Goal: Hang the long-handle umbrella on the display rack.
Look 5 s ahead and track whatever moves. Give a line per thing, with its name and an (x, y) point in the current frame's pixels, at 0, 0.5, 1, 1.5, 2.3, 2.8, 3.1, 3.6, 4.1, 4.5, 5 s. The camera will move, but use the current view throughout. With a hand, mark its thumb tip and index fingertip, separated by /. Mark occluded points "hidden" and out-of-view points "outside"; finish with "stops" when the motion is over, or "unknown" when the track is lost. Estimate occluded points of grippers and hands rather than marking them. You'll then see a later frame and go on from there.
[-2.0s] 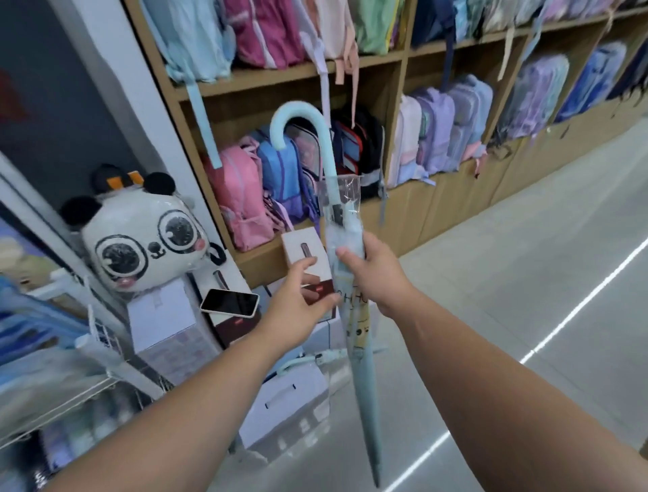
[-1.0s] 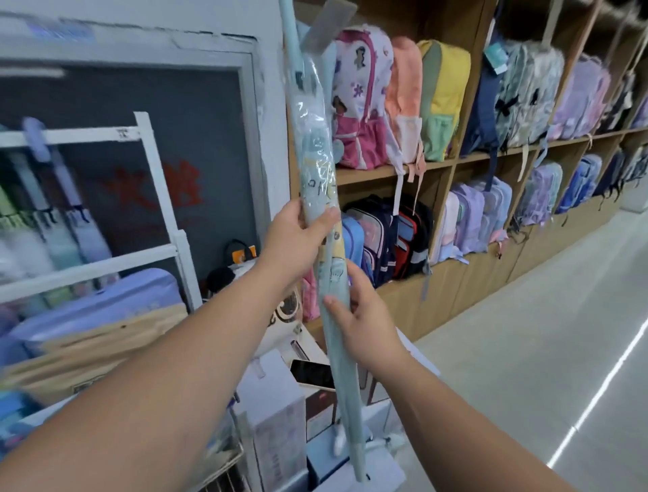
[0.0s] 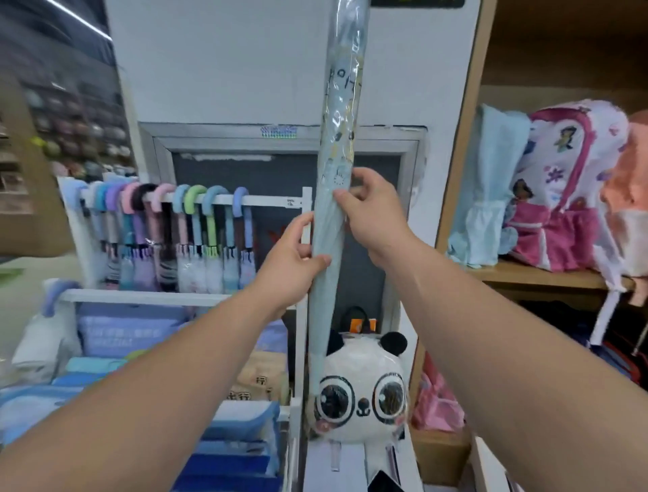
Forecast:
mint long-handle umbrella in plastic sleeve: (342, 86) (264, 1) outside outside outside (256, 69) (257, 97) (262, 123) (269, 155) (266, 175) (264, 208)
left hand: (327, 256)/(323, 216) (269, 172)/(264, 136) (254, 117)/(252, 79) (263, 76)/(259, 39) (267, 131)/(264, 102) (262, 133)/(263, 119) (262, 158)/(265, 143) (260, 149)/(260, 137) (267, 167)/(269, 157) (262, 147)/(263, 138) (267, 180)/(267, 167)
right hand: (338, 190)/(338, 176) (272, 126)/(276, 98) (263, 84)/(268, 52) (271, 42)/(271, 7) (274, 106)/(275, 81) (271, 161)/(272, 138) (268, 147)/(266, 140) (267, 160)/(269, 155) (272, 147)/(274, 142) (271, 166)/(270, 156) (271, 161)/(275, 161)

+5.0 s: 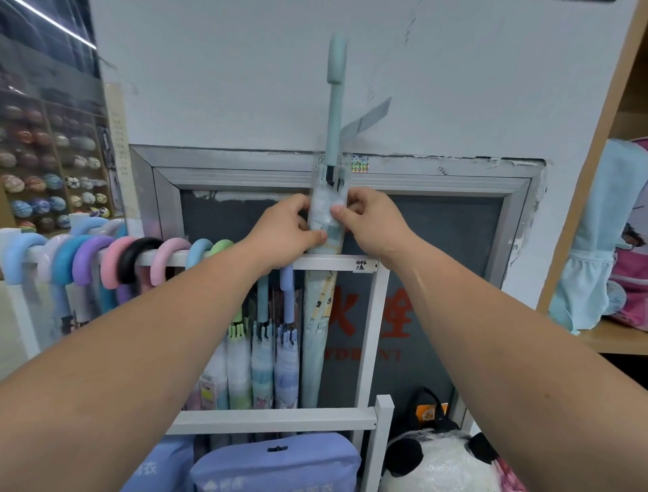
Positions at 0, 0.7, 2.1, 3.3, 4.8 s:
mint long-handle umbrella in plastic sleeve: (321, 274) (315, 316) (316, 368) (312, 380) (301, 394)
left hand: (328, 234)/(326, 215) (330, 243)/(319, 237) (314, 206)/(324, 198) (319, 219)/(318, 209) (278, 238)/(286, 239)
right hand: (333, 207)/(335, 205) (345, 181)/(360, 178) (310, 220)/(311, 207) (331, 218)/(330, 221) (277, 272)/(279, 243)

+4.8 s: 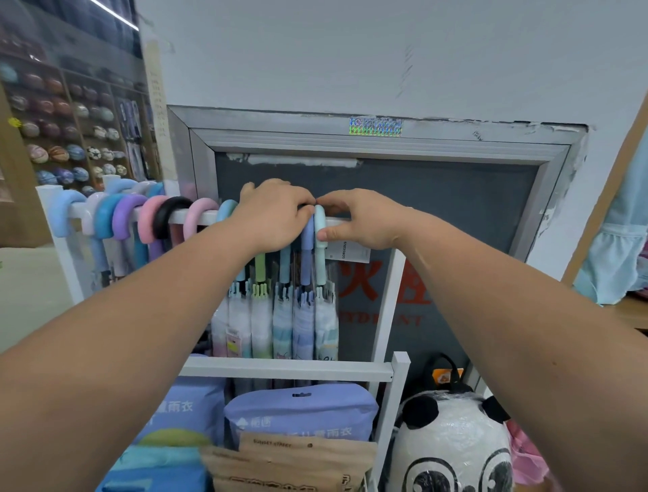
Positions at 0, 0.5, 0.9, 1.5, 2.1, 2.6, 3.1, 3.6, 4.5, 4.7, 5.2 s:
left hand: (309, 201)/(316, 203) (333, 198)/(336, 185) (474, 271)/(462, 245) outside outside outside outside outside outside outside outside
right hand: (311, 232)/(310, 207) (340, 224)/(347, 199) (487, 300)/(483, 269) outside outside outside outside outside outside outside outside

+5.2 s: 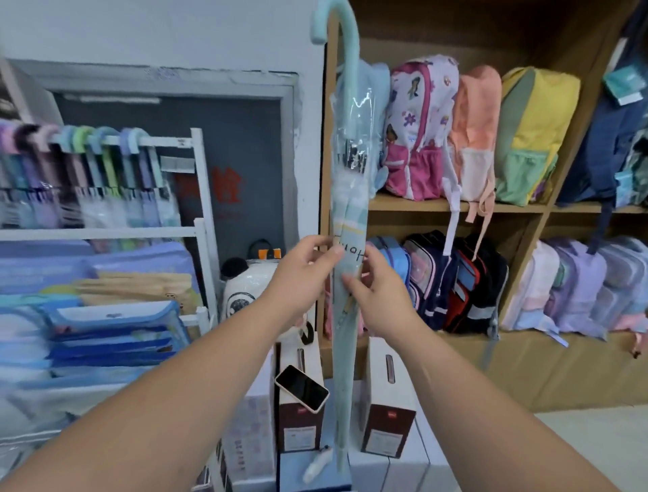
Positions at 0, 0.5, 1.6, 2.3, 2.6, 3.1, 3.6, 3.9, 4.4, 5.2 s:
mint long-handle umbrella in plastic sleeve: (349, 249) (229, 161) (155, 36) outside outside outside outside outside outside (138, 26)
left hand: (339, 243)/(340, 240) (228, 236)/(230, 213) (178, 141)/(165, 103) (140, 80)/(123, 20) (129, 50)/outside (130, 9)/outside outside (130, 15)/outside (139, 66)/(134, 45) (148, 86)/(132, 49)
right hand: (344, 274)/(344, 249) (215, 181)/(239, 153) (163, 95)/(170, 56) (133, 36)/outside (126, 19)/outside (133, 1)/outside outside (136, 8)/outside (148, 76)/(148, 33) (136, 61)/(144, 44)

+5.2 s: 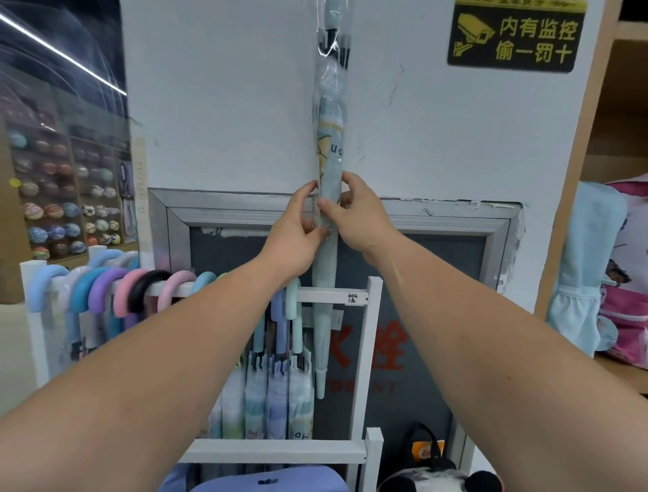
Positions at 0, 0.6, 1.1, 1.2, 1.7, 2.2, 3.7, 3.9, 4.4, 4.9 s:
mint long-handle umbrella in plastic sleeve: (330, 154) (337, 198) (333, 231) (335, 238) (327, 278) (325, 311) (324, 368) (322, 369) (324, 392) (325, 428)
left hand: (326, 226)/(316, 181) (326, 186)/(316, 166) (329, 206)/(328, 205) (332, 210)/(333, 211) (311, 219)/(314, 214) (320, 236)/(317, 238) (309, 251)/(316, 258) (318, 213)/(325, 204) (337, 264)/(332, 234) (332, 301)/(334, 276)
right hand: (322, 196)/(330, 174) (327, 237)/(333, 203) (335, 206)/(334, 202) (337, 200)/(340, 189) (324, 245)/(333, 219) (334, 225)/(334, 238) (314, 257)/(319, 259) (313, 260)/(314, 259) (318, 282)/(336, 289) (337, 285)/(327, 278)

